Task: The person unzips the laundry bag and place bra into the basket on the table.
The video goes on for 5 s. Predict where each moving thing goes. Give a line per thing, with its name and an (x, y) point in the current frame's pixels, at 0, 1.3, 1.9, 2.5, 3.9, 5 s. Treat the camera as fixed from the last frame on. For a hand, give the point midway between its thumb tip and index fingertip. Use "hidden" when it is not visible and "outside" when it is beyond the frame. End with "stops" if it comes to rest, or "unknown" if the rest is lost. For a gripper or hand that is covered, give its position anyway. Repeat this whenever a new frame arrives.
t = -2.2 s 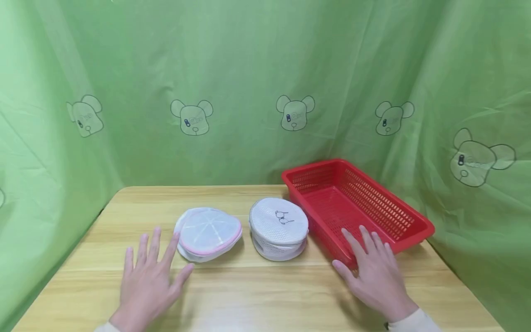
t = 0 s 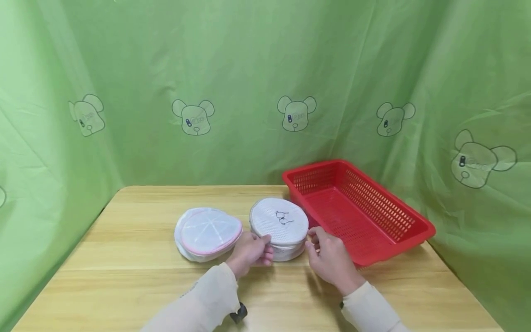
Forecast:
white cylindrical mesh laundry bag with bra print: (279, 229) (266, 235) (259, 238) stops
white mesh laundry bag with pink zipper: (208, 233) (205, 231) (197, 224) stops
left hand: (283, 239) (255, 234) (244, 231) (247, 229) (274, 272) (271, 241)
right hand: (320, 238) (317, 236) (308, 245) (300, 249) (301, 252) (284, 258)

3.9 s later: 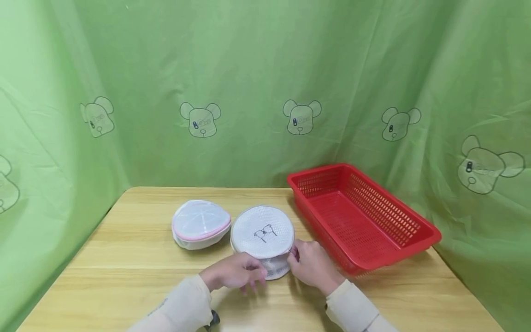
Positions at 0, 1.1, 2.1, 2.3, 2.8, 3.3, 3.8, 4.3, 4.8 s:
left hand: (279, 274) (275, 243) (274, 246) (274, 246) (273, 246) (271, 248) stops
right hand: (305, 255) (288, 260) (294, 259) (296, 257) (300, 255) (304, 254) (307, 252) stops

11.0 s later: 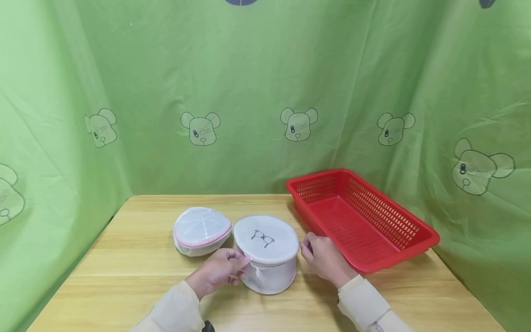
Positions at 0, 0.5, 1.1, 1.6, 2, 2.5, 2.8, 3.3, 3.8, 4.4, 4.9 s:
left hand: (263, 259) (260, 252) (265, 253) (270, 256) (274, 258) (276, 262) stops
right hand: (317, 245) (314, 249) (309, 255) (303, 261) (294, 266) (289, 268) (291, 267) (295, 266) (301, 263) (306, 260) (308, 259)

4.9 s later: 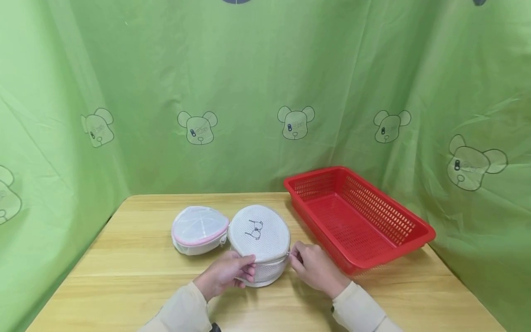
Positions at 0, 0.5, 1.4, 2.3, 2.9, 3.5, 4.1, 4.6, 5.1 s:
left hand: (270, 260) (269, 261) (266, 262) (262, 262) (260, 264) (257, 264) stops
right hand: (305, 256) (307, 255) (308, 253) (309, 251) (310, 250) (311, 248) stops

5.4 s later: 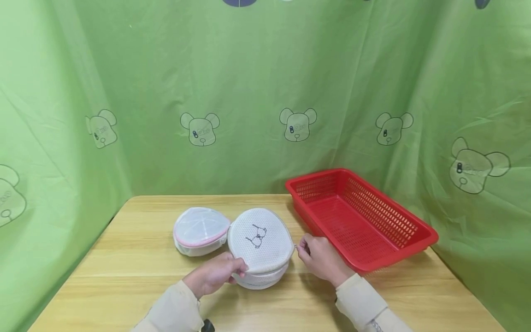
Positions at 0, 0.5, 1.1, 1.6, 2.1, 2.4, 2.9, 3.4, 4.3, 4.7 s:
left hand: (257, 269) (260, 271) (259, 272) (255, 269) (263, 268) (269, 279) (275, 285) (270, 276) (264, 255) (264, 250)
right hand: (313, 247) (313, 246) (313, 244) (314, 246) (314, 248) (315, 248) (315, 250) (314, 254) (306, 260) (302, 260)

